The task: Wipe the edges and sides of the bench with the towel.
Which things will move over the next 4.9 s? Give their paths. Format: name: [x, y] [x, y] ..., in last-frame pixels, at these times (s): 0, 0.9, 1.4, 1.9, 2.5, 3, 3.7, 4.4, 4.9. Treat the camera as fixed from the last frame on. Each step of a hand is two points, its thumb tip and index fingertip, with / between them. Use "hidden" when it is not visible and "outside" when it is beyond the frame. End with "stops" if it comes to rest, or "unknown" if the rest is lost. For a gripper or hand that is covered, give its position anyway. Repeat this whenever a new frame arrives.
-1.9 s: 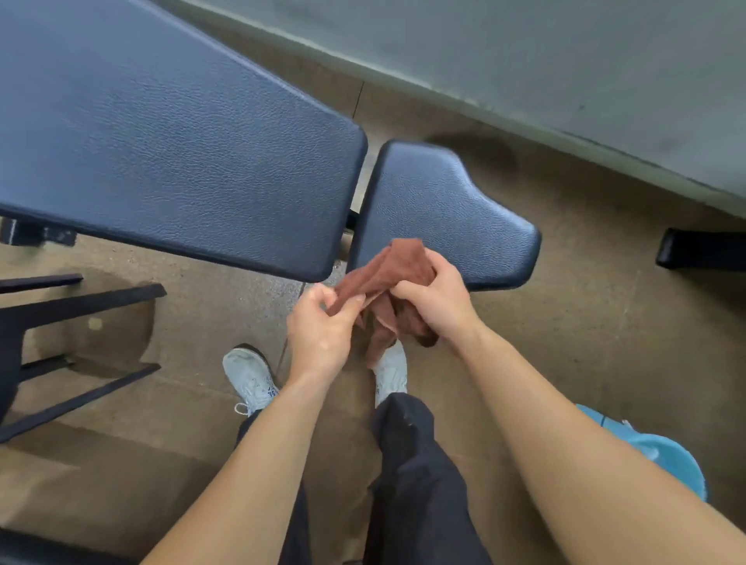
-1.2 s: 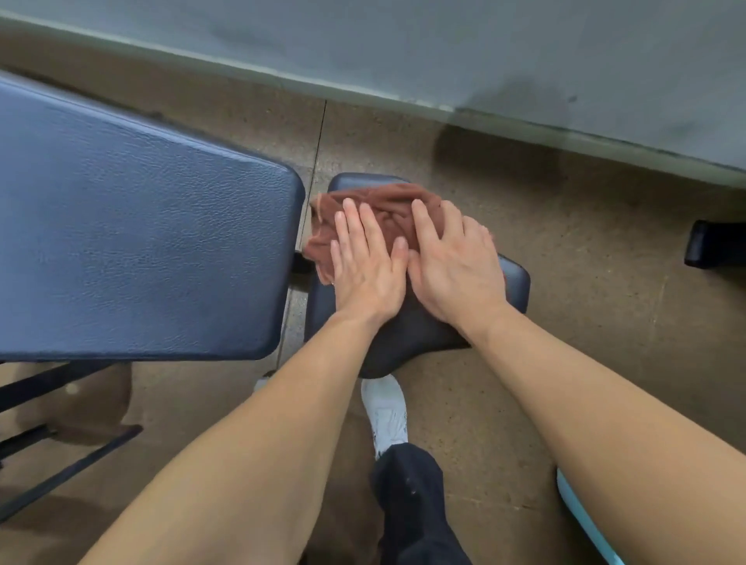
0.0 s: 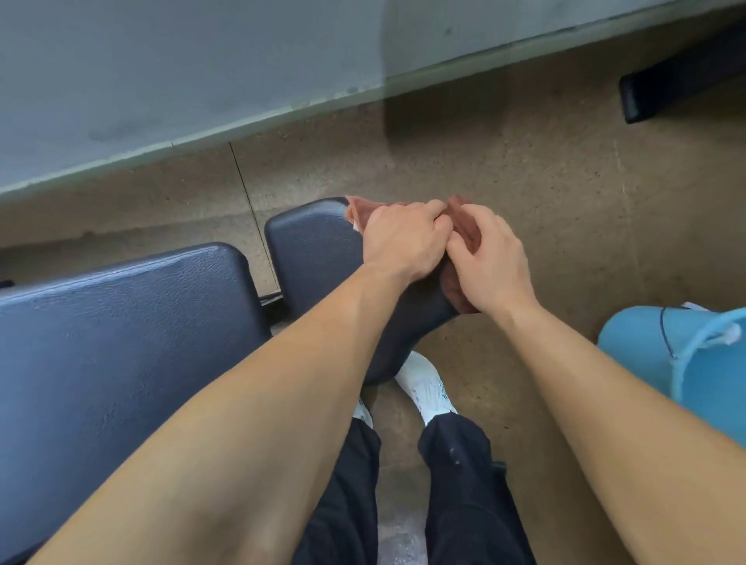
brown towel: [443, 239] [430, 247] [457, 266] [430, 410] [404, 375] [310, 375] [292, 301] [367, 384] outside
left hand: [439, 214]/[437, 229] [414, 207]/[404, 230] [458, 290]/[486, 272] [405, 401]/[393, 396] [403, 380]/[398, 369] [305, 384]/[296, 385] [307, 312]/[275, 306] [351, 410]/[336, 384] outside
right hand: [452, 232]/[459, 208] [438, 211]/[426, 206] [431, 316]/[467, 309] [447, 398]/[450, 361] [411, 353]/[376, 350] [313, 370]/[318, 346] [299, 306]/[288, 272] [369, 366]/[360, 351] outside/[319, 562]

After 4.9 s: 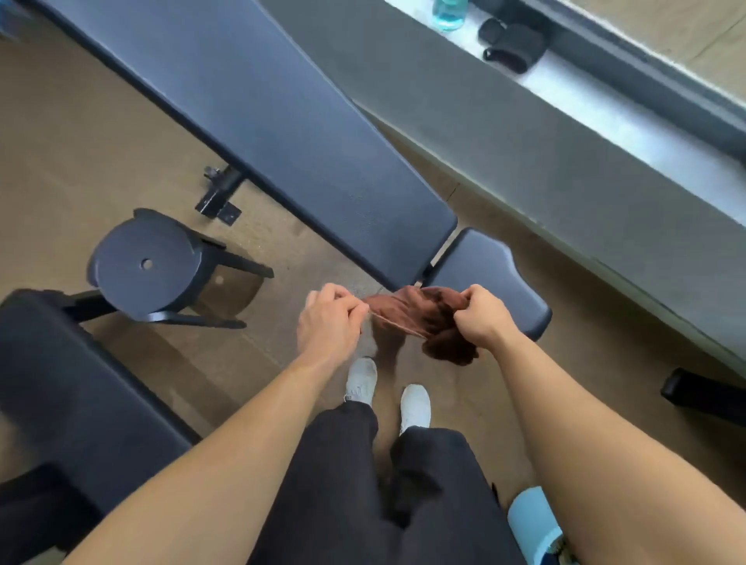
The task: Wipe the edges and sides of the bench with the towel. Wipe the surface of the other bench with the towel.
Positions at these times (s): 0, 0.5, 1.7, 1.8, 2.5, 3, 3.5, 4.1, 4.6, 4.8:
brown towel: [422, 317] [293, 358] outside outside [9, 368] outside [2, 355] [18, 379] [57, 412] [28, 382]
left hand: [360, 302]/[360, 312] [223, 354]/[225, 374] outside outside [20, 372]/outside [5, 364]/outside outside [17, 378]/[0, 376] [73, 406]/[54, 407] [28, 384]/[12, 382]
right hand: [463, 313]/[456, 306] [331, 304]/[305, 306] outside outside [20, 360]/outside [5, 352]/outside [2, 343]/outside [14, 361]/outside [66, 393]/[44, 389] [29, 367]/[8, 359]

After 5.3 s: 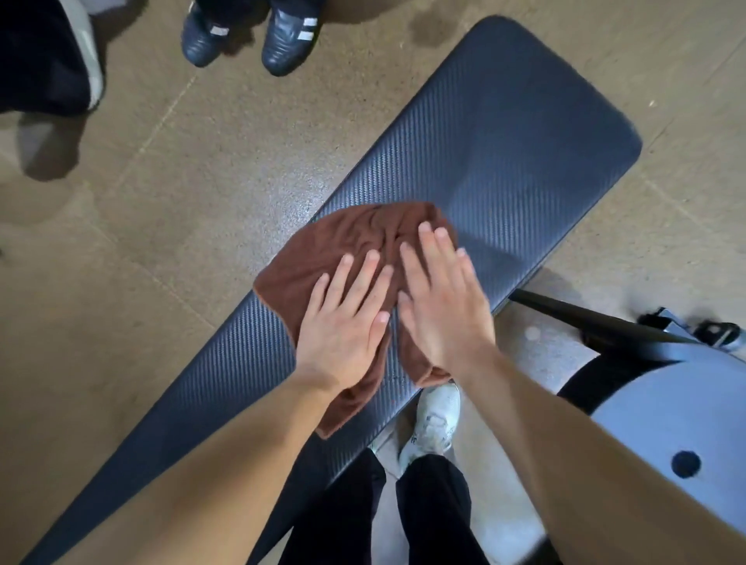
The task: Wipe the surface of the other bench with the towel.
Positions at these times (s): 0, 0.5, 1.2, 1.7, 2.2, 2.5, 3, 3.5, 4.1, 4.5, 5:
brown towel: [367, 285] [336, 317] [314, 368] [325, 318] [295, 344] [246, 441] [232, 427] [183, 457] [141, 523] outside outside
left hand: [380, 311]/[380, 267] [343, 348]/[338, 305] [323, 395]/[314, 353] [325, 339]/[314, 298] [296, 351]/[284, 310] [259, 467]/[245, 428] [235, 454]/[221, 416] [174, 469]/[153, 435] [140, 530]/[104, 508] outside outside
right hand: [404, 293]/[414, 243] [366, 330]/[378, 281] [341, 374]/[346, 321] [346, 318]/[356, 270] [316, 341]/[322, 292] [275, 457]/[270, 408] [256, 430]/[250, 383] [199, 445]/[187, 400] [147, 511]/[122, 474] outside outside/[121, 550]

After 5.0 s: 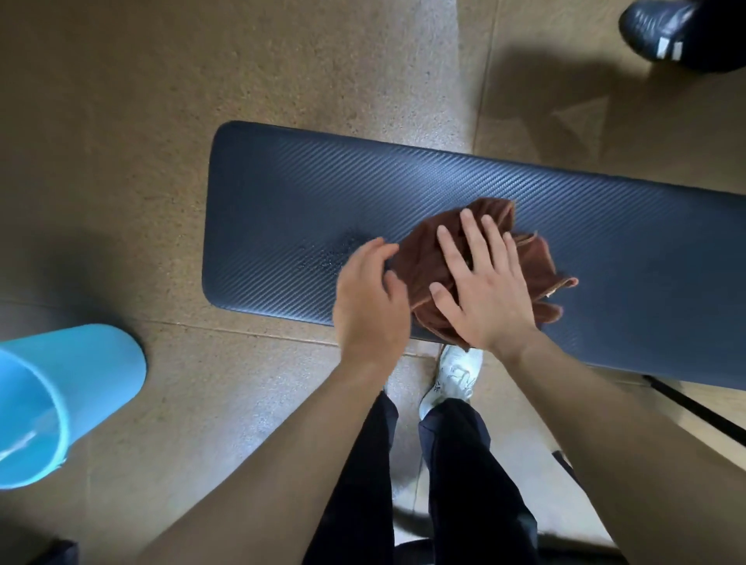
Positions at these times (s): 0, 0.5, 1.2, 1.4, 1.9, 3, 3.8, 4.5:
brown towel: [472, 268] [432, 256] [357, 216] [359, 233] [299, 193] [252, 256] [253, 237] [259, 198]
left hand: [386, 270]/[392, 243] [372, 258]/[374, 227] [311, 218]/[309, 181] [341, 256]/[324, 215] [254, 204]/[243, 164] [204, 269]/[187, 243] [199, 209]/[198, 210] [205, 147]/[200, 146]
right hand: [437, 281]/[448, 229] [387, 265]/[387, 222] [336, 223]/[334, 175] [355, 254]/[353, 208] [275, 202]/[266, 157] [232, 270]/[213, 230] [190, 205]/[220, 194] [223, 148]/[226, 131]

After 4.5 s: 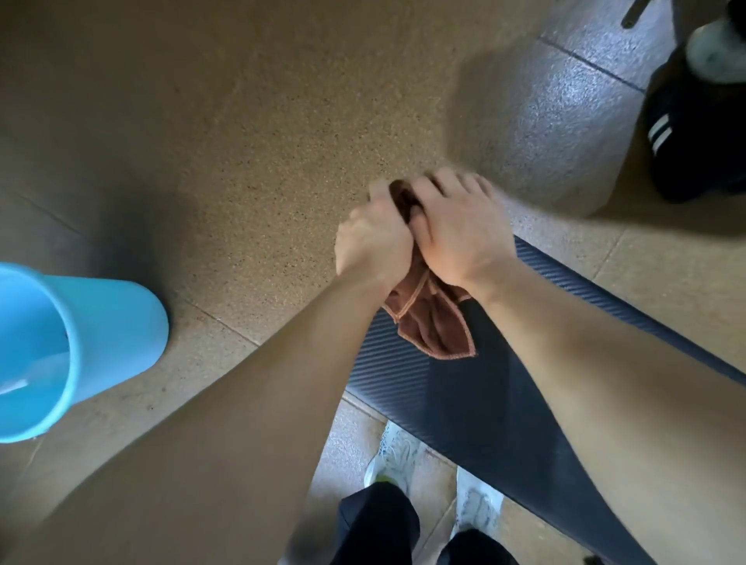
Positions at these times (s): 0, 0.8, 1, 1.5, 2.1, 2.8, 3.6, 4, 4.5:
brown towel: [420, 274] [524, 309] [577, 329] [616, 367] [667, 398] outside outside outside outside
left hand: [396, 203]/[384, 195] [577, 241]/[557, 237] [616, 276]/[599, 270] [666, 303]/[642, 295] [726, 342]/[707, 331] outside outside outside outside
right hand: [416, 213]/[416, 192] [568, 271]/[573, 273] [630, 300]/[624, 313] [666, 326]/[662, 332] [728, 367]/[711, 361] outside outside outside outside

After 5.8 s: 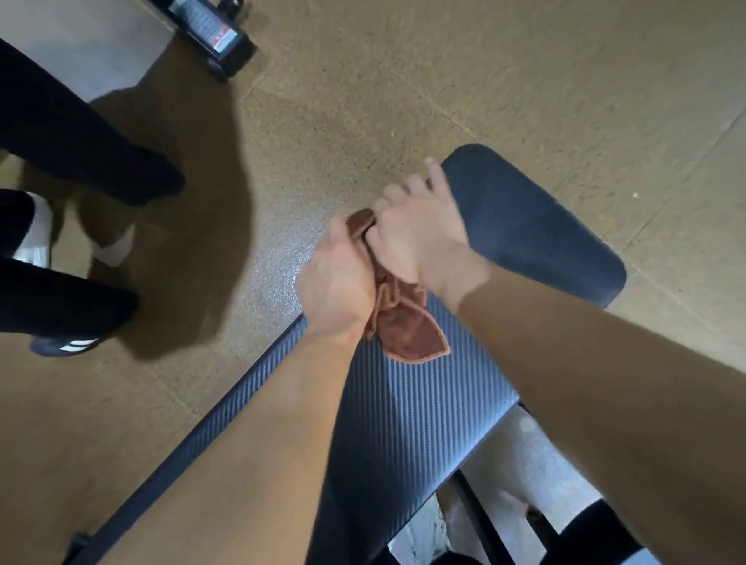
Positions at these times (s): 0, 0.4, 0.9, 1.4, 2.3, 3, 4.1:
brown towel: [390, 291] [419, 240] [521, 220] [482, 206] [582, 272] [508, 370] [436, 443]
left hand: [350, 236]/[344, 231] [418, 170]/[407, 163] [543, 178]/[540, 173] [488, 135]/[493, 129] [581, 282]/[601, 247] [475, 401]/[526, 363] [421, 474]/[454, 431]
right hand: [376, 225]/[393, 218] [435, 167]/[440, 163] [557, 189]/[565, 197] [528, 169]/[536, 172] [627, 274]/[630, 265] [539, 382]/[542, 364] [481, 449]/[468, 432]

